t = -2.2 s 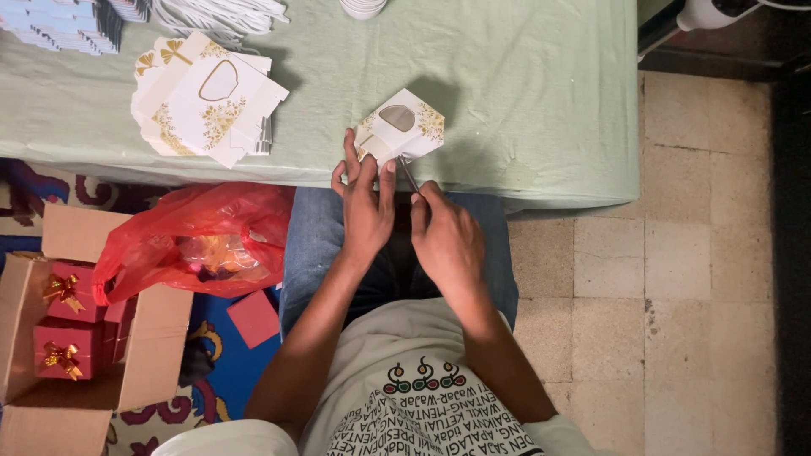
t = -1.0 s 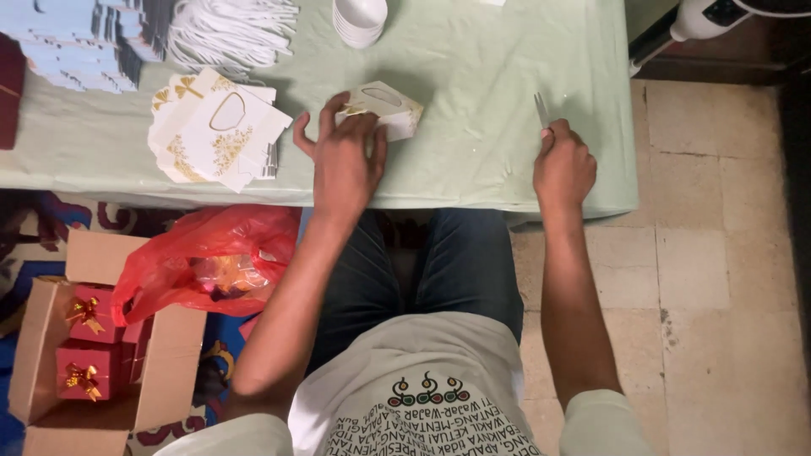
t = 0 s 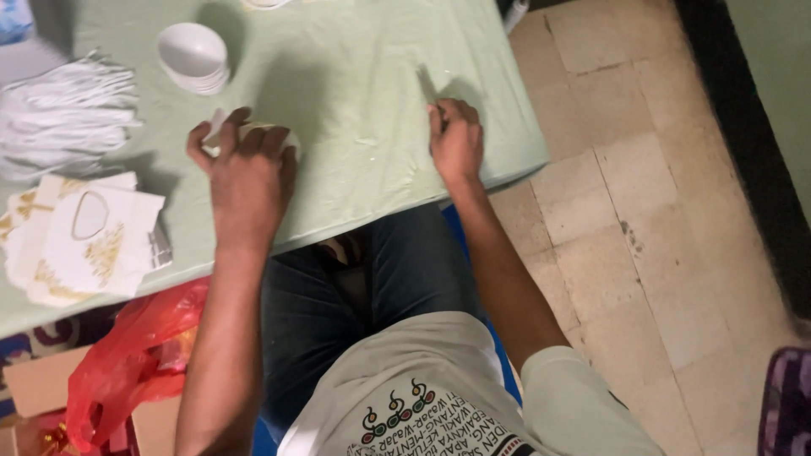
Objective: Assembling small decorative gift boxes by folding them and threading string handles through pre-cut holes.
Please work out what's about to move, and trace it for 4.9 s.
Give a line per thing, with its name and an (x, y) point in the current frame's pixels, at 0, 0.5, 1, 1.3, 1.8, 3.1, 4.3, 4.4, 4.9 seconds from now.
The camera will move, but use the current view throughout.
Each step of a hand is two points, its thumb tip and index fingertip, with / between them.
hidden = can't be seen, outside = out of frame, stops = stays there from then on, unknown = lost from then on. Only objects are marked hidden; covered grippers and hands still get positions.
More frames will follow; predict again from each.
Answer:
white and gold gift box: (256, 137) (256, 135) (275, 128) (278, 132) (261, 129) stops
black scissors: (436, 106) (435, 113) (437, 129) stops
white string handle: hidden hidden hidden hidden hidden hidden outside outside (145, 133)
left hand: (288, 152)/(287, 137) (292, 140)/(284, 129) (306, 143)/(288, 147) (305, 151)/(282, 141) (191, 174)/(175, 158) (48, 114)/(34, 97) (57, 116)/(49, 106) (55, 117)/(49, 106) (76, 122)/(88, 95)
right hand: (430, 106)/(436, 107) (432, 112)/(439, 115) (344, 159)/(351, 116) (306, 168)/(297, 120) (317, 177)/(322, 111) (34, 89)/(35, 85) outside outside (159, 150)/(164, 140)

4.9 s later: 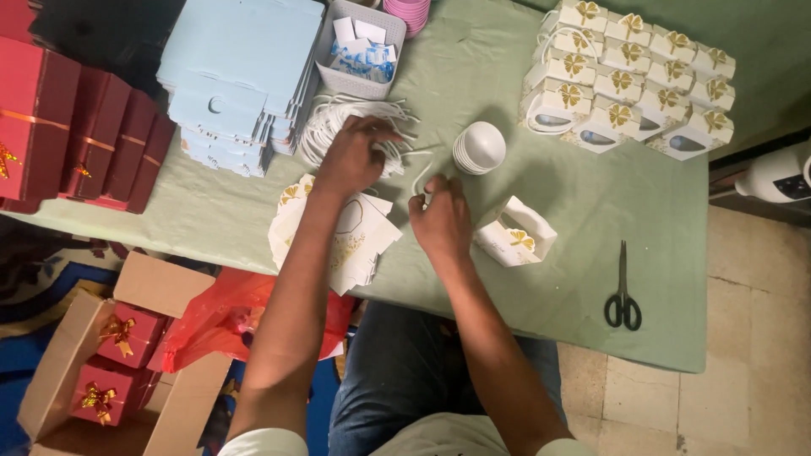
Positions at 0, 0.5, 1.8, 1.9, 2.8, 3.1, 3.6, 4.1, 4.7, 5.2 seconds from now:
white string handle: (419, 181) (400, 154) (401, 167) (400, 167) (410, 165) (413, 165) (415, 172) (437, 204) (569, 296) (553, 298)
left hand: (384, 150)/(405, 138) (381, 162)/(386, 151) (389, 172)/(397, 166) (386, 173)/(394, 167) (389, 174)/(393, 166) (401, 170)/(407, 155) (397, 166)/(401, 166) (405, 173)/(409, 152) (560, 257)/(554, 240) (543, 278)/(535, 273)
right hand: (422, 198)/(427, 192) (404, 168)/(398, 156) (409, 175)/(402, 159) (405, 173)/(401, 168) (417, 166)/(414, 166) (421, 168)/(418, 169) (425, 173)/(419, 174) (449, 208)/(437, 206) (578, 304)/(570, 297) (559, 306)/(555, 299)

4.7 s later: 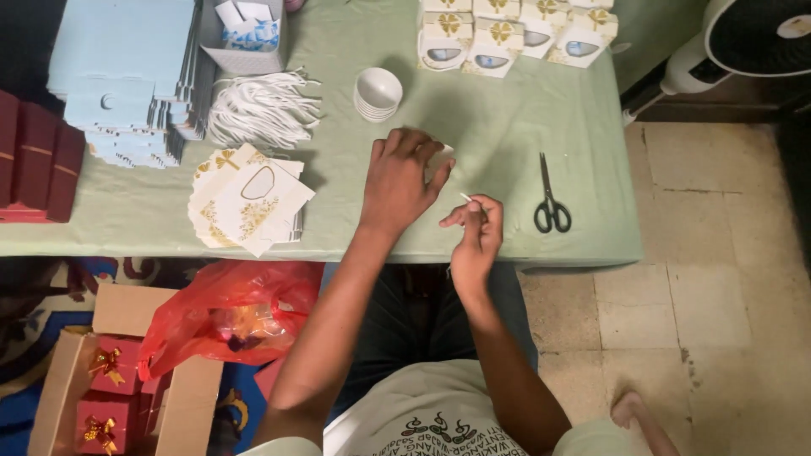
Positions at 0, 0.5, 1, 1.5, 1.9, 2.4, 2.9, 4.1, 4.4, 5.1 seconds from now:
white and gold gift box: (431, 162) (419, 172) (416, 191) (417, 195) (418, 198) (419, 199) (423, 203) (429, 222) stops
white string handle: (468, 199) (454, 205) (452, 217) (444, 215) (442, 219) (446, 231) (452, 225) (444, 216) (445, 213) (442, 243)
left hand: (449, 163)/(442, 151) (439, 188)/(434, 187) (427, 201)/(431, 202) (427, 212)/(425, 210) (407, 212)/(423, 215) (416, 225)/(422, 224) (425, 222)/(421, 220) (434, 202)/(440, 193) (440, 207)/(434, 199) (430, 236)/(433, 228)
right hand: (476, 204)/(469, 201) (461, 211)/(456, 206) (446, 211)/(447, 203) (434, 211)/(436, 203) (434, 215)/(433, 213) (434, 227)/(437, 224) (450, 225)/(453, 219) (438, 223)/(444, 217) (429, 233)/(436, 220) (435, 236)/(433, 230)

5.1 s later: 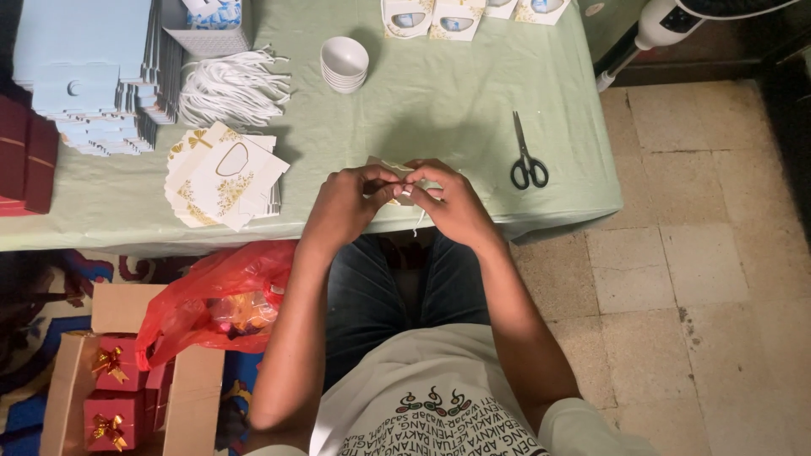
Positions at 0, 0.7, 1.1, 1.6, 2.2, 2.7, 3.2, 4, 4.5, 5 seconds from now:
white string handle: (413, 195) (408, 209) (408, 207) (414, 195) (414, 178) (419, 177) (414, 171) (417, 173) (415, 171) (417, 190)
left hand: (401, 189)/(404, 181) (397, 203)/(400, 198) (401, 199)/(400, 196) (410, 180)/(408, 178) (404, 183)/(413, 171) (412, 176)/(419, 168) (413, 178)/(417, 167) (414, 177)/(419, 167) (413, 174)/(418, 167) (410, 182)/(405, 171)
right hand: (405, 188)/(404, 184) (402, 198)/(399, 201) (407, 196)/(401, 190) (417, 193)/(413, 188) (419, 183)/(416, 181) (432, 182)/(437, 170) (420, 184)/(422, 169) (422, 180)/(419, 168) (421, 177)/(418, 172) (419, 179)/(409, 180)

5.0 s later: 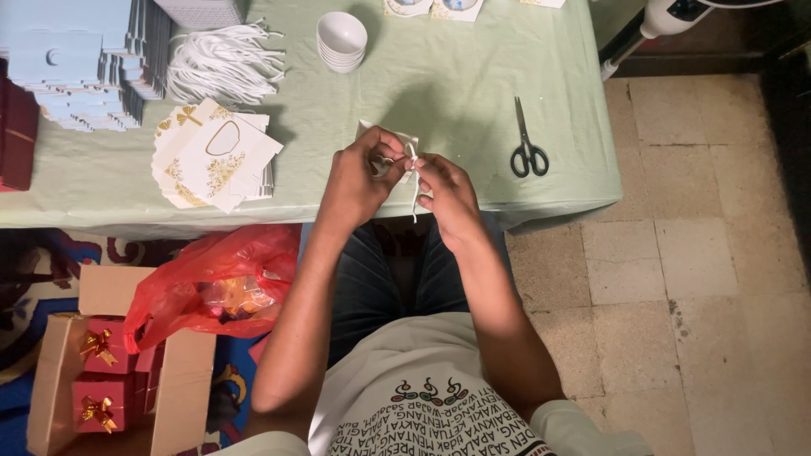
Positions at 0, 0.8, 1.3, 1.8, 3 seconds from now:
white string handle: (416, 174) (413, 169) (415, 171) (415, 165) (420, 189)
left hand: (409, 165)/(404, 153) (407, 159)/(408, 159) (406, 167)/(403, 165) (405, 172)/(406, 171) (407, 179)/(403, 145)
right hand: (418, 162)/(408, 163) (415, 158)/(411, 161) (415, 147)/(410, 150) (419, 141)/(412, 146) (423, 184)/(422, 174)

